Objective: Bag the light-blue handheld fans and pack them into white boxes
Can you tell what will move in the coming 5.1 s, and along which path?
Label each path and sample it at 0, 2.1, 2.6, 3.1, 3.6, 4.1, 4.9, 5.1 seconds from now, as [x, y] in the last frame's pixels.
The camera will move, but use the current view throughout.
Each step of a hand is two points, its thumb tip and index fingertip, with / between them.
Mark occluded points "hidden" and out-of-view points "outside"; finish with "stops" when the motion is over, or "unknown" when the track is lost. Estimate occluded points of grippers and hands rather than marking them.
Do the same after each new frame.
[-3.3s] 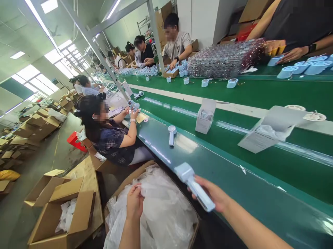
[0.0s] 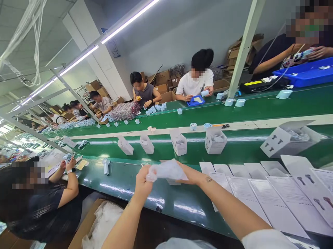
light-blue handheld fan: [106, 166] [106, 166] [106, 166] [108, 171] [133, 194] [159, 191] [174, 224] [174, 220]
translucent white plastic bag: hidden hidden hidden hidden [108, 194] [140, 188] [163, 187] [162, 188]
small white box: [174, 181] [115, 144] [117, 147] stops
right hand: [176, 181]/[168, 165] [110, 148]/[111, 140] [111, 151]/[113, 144] [104, 169]/[105, 169] [132, 189]/[127, 191] [158, 191]/[156, 187] [178, 219]/[165, 203] [173, 215]/[165, 209]

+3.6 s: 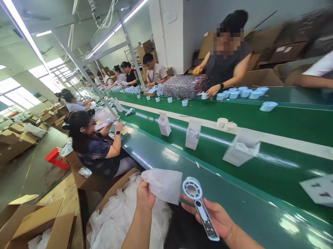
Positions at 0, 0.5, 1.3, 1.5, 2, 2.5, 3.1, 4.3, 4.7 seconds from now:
light-blue handheld fan: [200, 206] outside outside outside outside outside outside outside outside
translucent white plastic bag: [163, 185] [248, 231] outside outside outside outside outside outside outside
left hand: [150, 180]/[148, 174] [191, 206]/[187, 202] outside outside outside outside [262, 229]/[250, 212] outside outside
right hand: [202, 202]/[188, 195] outside unknown

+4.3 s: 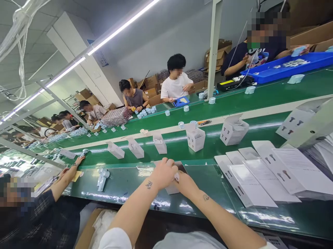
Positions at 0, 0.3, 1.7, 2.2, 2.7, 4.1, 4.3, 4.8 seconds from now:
light-blue handheld fan: [104, 180] [104, 180] [104, 180] [104, 180] [109, 180] [137, 215] [132, 221] [124, 212]
translucent white plastic bag: hidden hidden hidden hidden hidden hidden [108, 225] [114, 207]
small white box: [173, 181] [175, 177] [106, 157] [114, 151] stops
left hand: [169, 175]/[174, 174] [165, 175]/[172, 174] [100, 159]/[103, 158] [99, 158]/[100, 157] [112, 183]/[113, 187] [103, 239]/[104, 239] [89, 239]/[92, 242] [90, 227]/[92, 232]

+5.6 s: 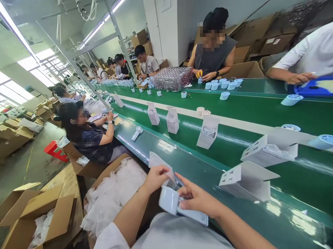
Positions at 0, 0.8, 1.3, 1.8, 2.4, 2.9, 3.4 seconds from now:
light-blue handheld fan: [181, 206] [189, 196] [188, 199] [194, 193] [277, 173] [275, 184] hidden
translucent white plastic bag: [162, 169] [174, 174] [180, 185] [194, 192] [280, 174] [278, 183] [254, 195]
small white box: [247, 182] [247, 182] [247, 182] [247, 182] [244, 184] [240, 177] [250, 184]
left hand: [171, 175]/[170, 173] [171, 184]/[175, 184] [180, 185]/[183, 183] [197, 205]/[196, 180] [248, 171]/[249, 168] [270, 178]/[278, 180] [247, 185]/[259, 190]
right hand: [181, 207]/[173, 174] [187, 188]/[186, 180] [189, 191]/[193, 197] [203, 192]/[200, 201] [259, 197]/[262, 169] [254, 192]/[257, 167] [256, 195]/[256, 174]

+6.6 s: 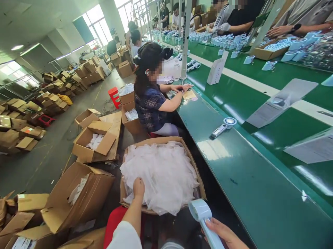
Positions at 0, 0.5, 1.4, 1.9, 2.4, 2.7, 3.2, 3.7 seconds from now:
light-blue handheld fan: [207, 223] [143, 197] outside hidden hidden hidden hidden hidden
translucent white plastic bag: hidden [147, 188] [185, 199] outside outside outside hidden hidden
left hand: [144, 183]/[144, 181] [147, 182]/[146, 181] [178, 207]/[181, 208] unknown
right hand: [205, 220]/[204, 224] [159, 202]/[154, 195] [190, 207]/[189, 198] unknown

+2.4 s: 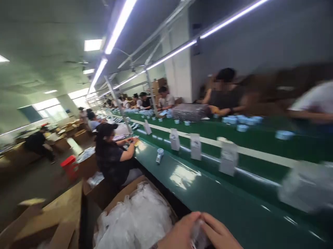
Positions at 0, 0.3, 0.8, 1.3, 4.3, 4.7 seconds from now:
light-blue handheld fan: [209, 226] [234, 229] [270, 222] [319, 206] hidden hidden
translucent white plastic bag: [208, 225] [235, 230] [273, 224] [323, 207] hidden hidden
small white box: hidden hidden outside [296, 231] [169, 135] [170, 137]

